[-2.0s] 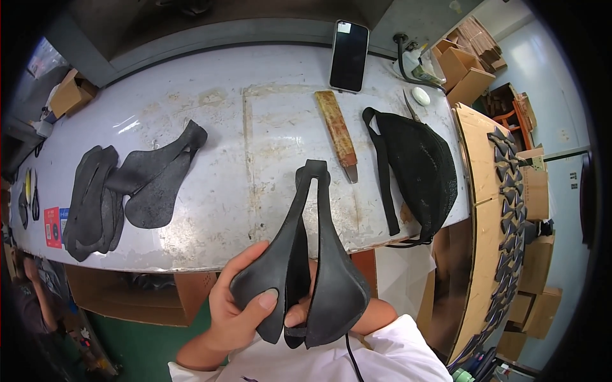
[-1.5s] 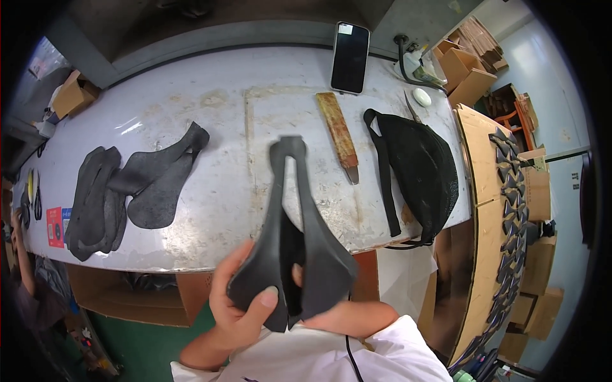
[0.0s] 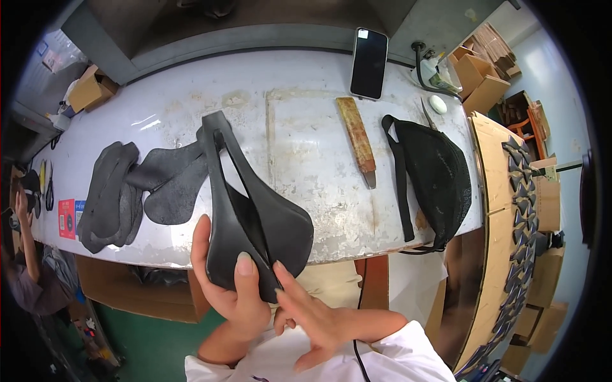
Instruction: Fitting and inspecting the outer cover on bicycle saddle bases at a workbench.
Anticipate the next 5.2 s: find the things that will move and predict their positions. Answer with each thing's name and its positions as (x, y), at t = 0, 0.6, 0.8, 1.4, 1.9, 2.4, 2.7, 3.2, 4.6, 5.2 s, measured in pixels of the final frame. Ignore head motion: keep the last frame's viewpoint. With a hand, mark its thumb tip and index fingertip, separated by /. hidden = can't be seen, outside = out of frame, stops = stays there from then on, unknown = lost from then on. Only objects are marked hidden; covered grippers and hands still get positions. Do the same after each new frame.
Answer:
black bicycle saddle with cover: (251, 218) (289, 228) (269, 222) (233, 266) (237, 282) (231, 289) (265, 284) (271, 304) (257, 297) (258, 312)
left hand: (245, 260)/(202, 219) (270, 289)/(212, 239) (258, 260)/(191, 233) (267, 298)/(265, 238) (279, 304)/(280, 261) (284, 314)/(282, 279) (294, 321)/(277, 261) (291, 355)/(311, 341) (225, 263)/(257, 243) (247, 280)/(258, 234)
right hand: (292, 357)/(280, 292) (313, 272)/(327, 257) (297, 281)/(316, 270) (281, 269)/(286, 270) (290, 271)/(291, 281) (284, 273)/(282, 285) (285, 278)/(296, 283) (295, 306)/(280, 308) (281, 261)/(280, 260) (276, 257)/(280, 263)

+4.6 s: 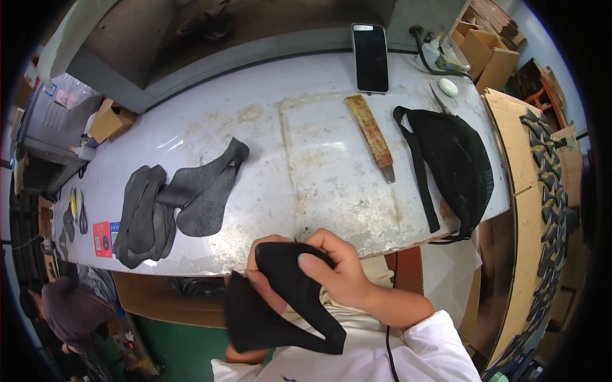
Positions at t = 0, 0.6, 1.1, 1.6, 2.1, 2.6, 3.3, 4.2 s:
black bicycle saddle with cover: (282, 298) (281, 312) (303, 316) (282, 293) (289, 255) (220, 269) (275, 319) (300, 287)
left hand: (248, 268)/(280, 247) (269, 282)/(280, 238) (293, 298)/(303, 269) (265, 269)/(276, 251) (301, 328)/(319, 271) (271, 284)/(247, 252) (290, 285)/(288, 258) (297, 271)/(295, 266)
right hand: (302, 262)/(302, 262) (295, 259)/(301, 264) (291, 261)/(295, 271) (318, 296)/(325, 312) (325, 280)/(318, 277) (308, 285)/(314, 265) (337, 254)/(340, 213) (307, 264)/(306, 243)

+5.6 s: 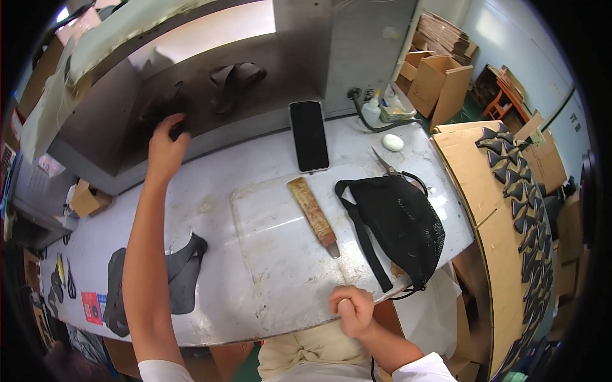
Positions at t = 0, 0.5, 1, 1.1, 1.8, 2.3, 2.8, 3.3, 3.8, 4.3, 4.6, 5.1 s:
black bicycle saddle with cover: (164, 110) (153, 148) (282, 355) (278, 352) (274, 363) (287, 379) (285, 362) (274, 352) (293, 369) (281, 368) (270, 364) (261, 361)
left hand: (186, 135)/(181, 117) (140, 179)/(128, 176) (283, 356)/(276, 345) (284, 355)/(278, 346) (282, 370)/(274, 362) outside/(266, 372) (268, 356)/(265, 342) (260, 352)/(255, 336) (257, 348)/(255, 338) (252, 354)/(248, 338) (235, 351)/(233, 338) (220, 347)/(217, 335)
right hand: (343, 300)/(334, 299) (332, 299)/(328, 298) (273, 357)/(282, 340) (273, 360)/(283, 343) (267, 351)/(280, 355) (264, 340)/(271, 344) (272, 346)/(283, 350) (268, 347)/(279, 347) (271, 354)/(285, 357) (278, 377)/(295, 372) (281, 379)/(297, 373) (296, 379)/(310, 370)

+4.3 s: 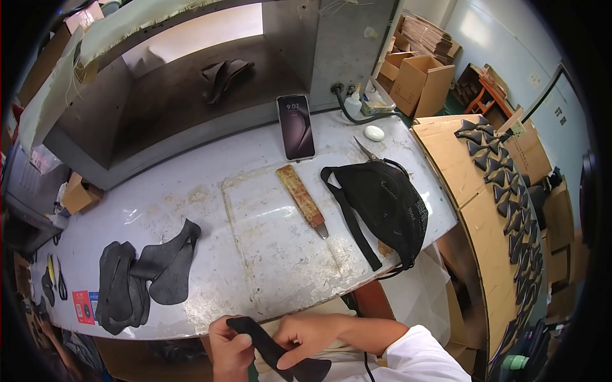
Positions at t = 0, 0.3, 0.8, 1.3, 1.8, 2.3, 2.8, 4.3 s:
black bicycle saddle with cover: (277, 353) (266, 350) (257, 347) (268, 344) (272, 352) (273, 346) (278, 347) (253, 318)
left hand: (247, 339)/(243, 323) (230, 335)/(228, 323) (215, 332)/(211, 322) (241, 334)/(249, 314) (248, 334)/(254, 338) (252, 326)/(259, 338) (268, 341)/(266, 347) (237, 314)/(241, 307)
right hand: (275, 360)/(292, 357) (279, 363)/(295, 357) (294, 364)/(307, 354) (263, 340)/(260, 328) (272, 347)/(261, 338) (271, 328)/(262, 322) (272, 327)/(264, 312) (269, 323)/(249, 310)

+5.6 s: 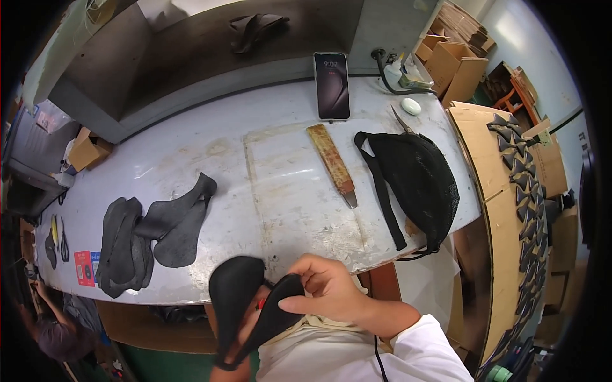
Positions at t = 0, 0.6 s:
black bicycle saddle with cover: (251, 304) (245, 331)
left hand: (255, 308)/(265, 292) (273, 317)/(266, 297)
right hand: (285, 303)/(283, 274) (282, 305)/(296, 298)

